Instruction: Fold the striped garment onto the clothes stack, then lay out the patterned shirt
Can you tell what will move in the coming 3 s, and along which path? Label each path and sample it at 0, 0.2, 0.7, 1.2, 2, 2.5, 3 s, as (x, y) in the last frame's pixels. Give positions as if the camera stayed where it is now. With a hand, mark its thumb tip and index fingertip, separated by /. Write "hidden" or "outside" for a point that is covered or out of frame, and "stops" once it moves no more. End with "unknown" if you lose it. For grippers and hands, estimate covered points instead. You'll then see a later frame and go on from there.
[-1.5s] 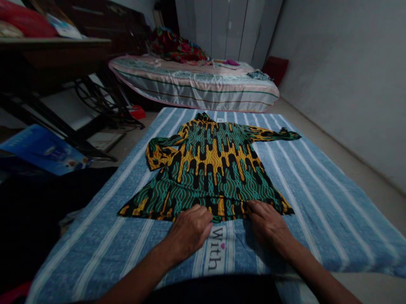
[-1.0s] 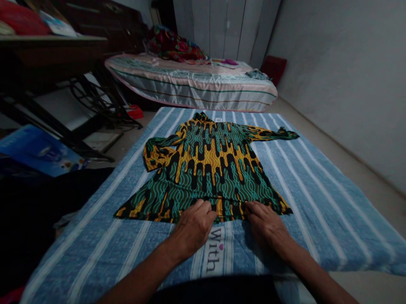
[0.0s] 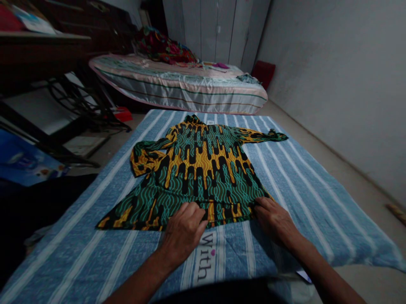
left hand: (204, 220)/(204, 221) (203, 220)/(204, 221) (203, 224)/(204, 224) (195, 227)/(196, 230) (176, 230)/(190, 226) (180, 224)/(188, 223) (178, 230)/(184, 232)
right hand: (259, 211)/(254, 215) (262, 210)/(255, 214) (266, 213)/(259, 215) (262, 215)/(257, 218) (214, 222)/(209, 226) (211, 221)/(208, 224) (209, 227)/(204, 229)

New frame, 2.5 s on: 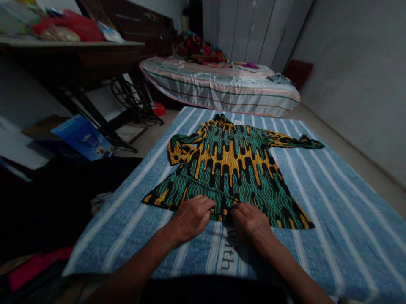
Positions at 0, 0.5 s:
left hand: (207, 211)/(214, 211) (206, 215)/(210, 218)

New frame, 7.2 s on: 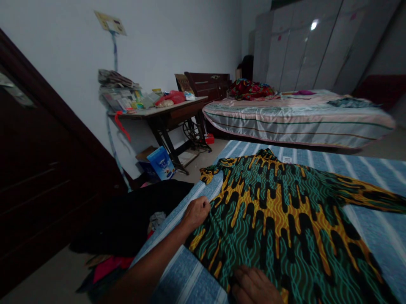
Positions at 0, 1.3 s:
green and yellow patterned shirt: (275, 216) (276, 228)
left hand: (206, 203)/(208, 209) (202, 229)/(198, 227)
right hand: (236, 287)/(233, 289) (239, 296)/outside

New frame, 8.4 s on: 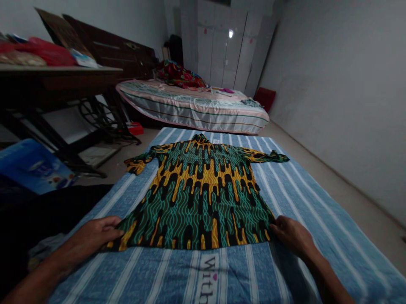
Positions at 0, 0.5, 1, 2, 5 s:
green and yellow patterned shirt: (202, 187) (204, 187) (205, 187) (203, 191) (193, 180)
right hand: (272, 223)/(276, 228) (279, 230)/(283, 238) (280, 230)/(284, 234) (209, 247)/(202, 254) (159, 175)/(159, 179)

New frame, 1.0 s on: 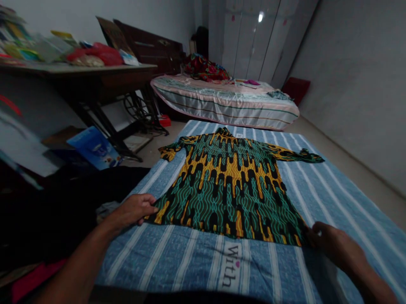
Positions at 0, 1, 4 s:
green and yellow patterned shirt: (227, 177) (228, 180) (217, 169)
right hand: (306, 231)/(310, 236) (231, 233)/(224, 237) (186, 162)/(186, 165)

